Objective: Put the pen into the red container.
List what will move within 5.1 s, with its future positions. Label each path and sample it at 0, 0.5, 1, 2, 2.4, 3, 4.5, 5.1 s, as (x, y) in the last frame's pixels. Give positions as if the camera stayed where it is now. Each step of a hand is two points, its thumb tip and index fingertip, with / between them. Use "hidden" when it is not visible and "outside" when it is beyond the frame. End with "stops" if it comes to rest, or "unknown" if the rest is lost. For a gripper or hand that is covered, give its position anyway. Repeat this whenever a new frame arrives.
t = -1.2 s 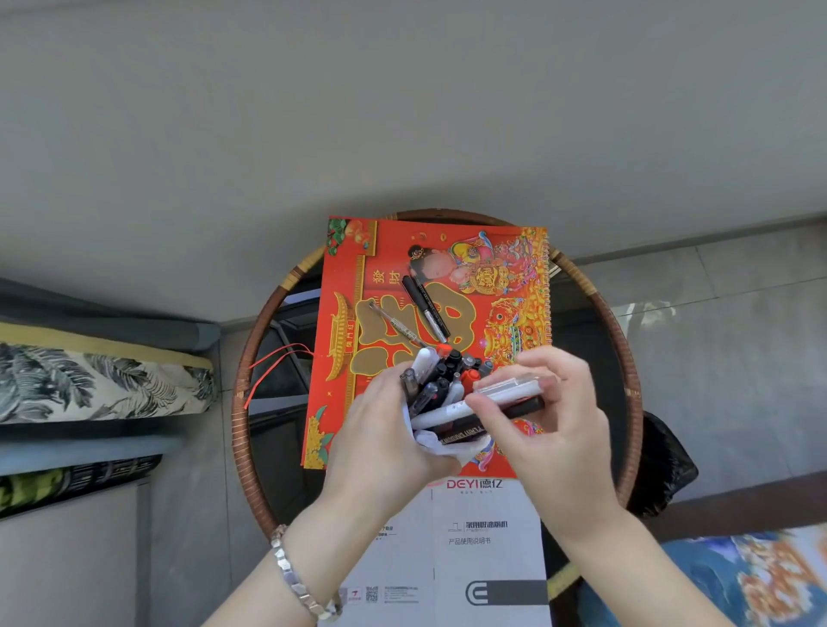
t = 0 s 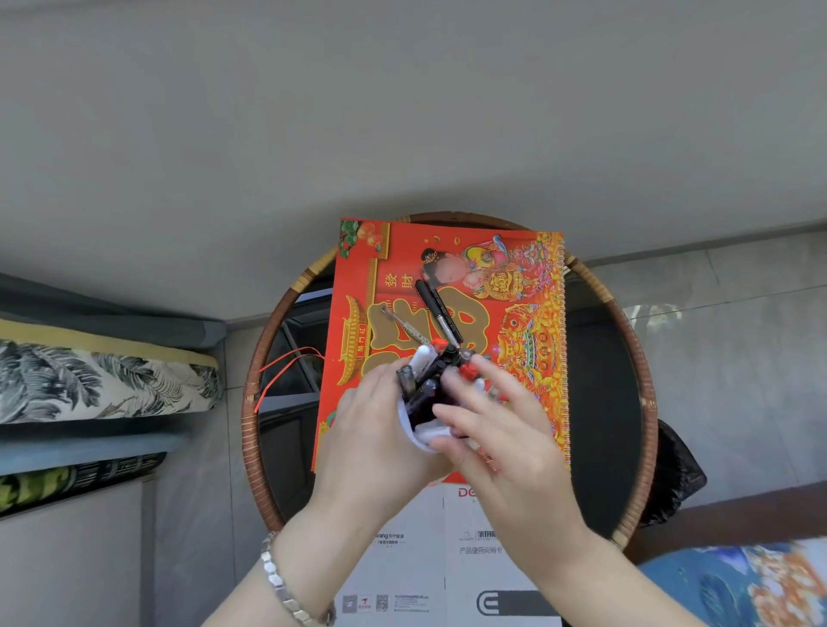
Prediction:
white pen holder full of pens: (433, 403) (409, 394) (370, 369) (442, 426) (441, 413) (368, 384) (476, 416) (468, 388)
pair of black pens: (438, 312) (438, 312) (434, 302) (480, 427) hidden hidden hidden hidden
left hand: (461, 428)/(438, 353) (439, 431)/(404, 367) (388, 405)/(348, 335) (469, 470)/(440, 405) (465, 448)/(442, 362) (405, 415)/(363, 364) (495, 459)/(462, 374) (491, 422)/(468, 351)
right hand: (441, 421)/(427, 401) (428, 345)/(423, 333) (449, 311)/(452, 295) (457, 406)/(459, 403) (451, 449)/(443, 400) (434, 351)/(442, 331) (500, 430)/(508, 388) (488, 386)/(473, 370)

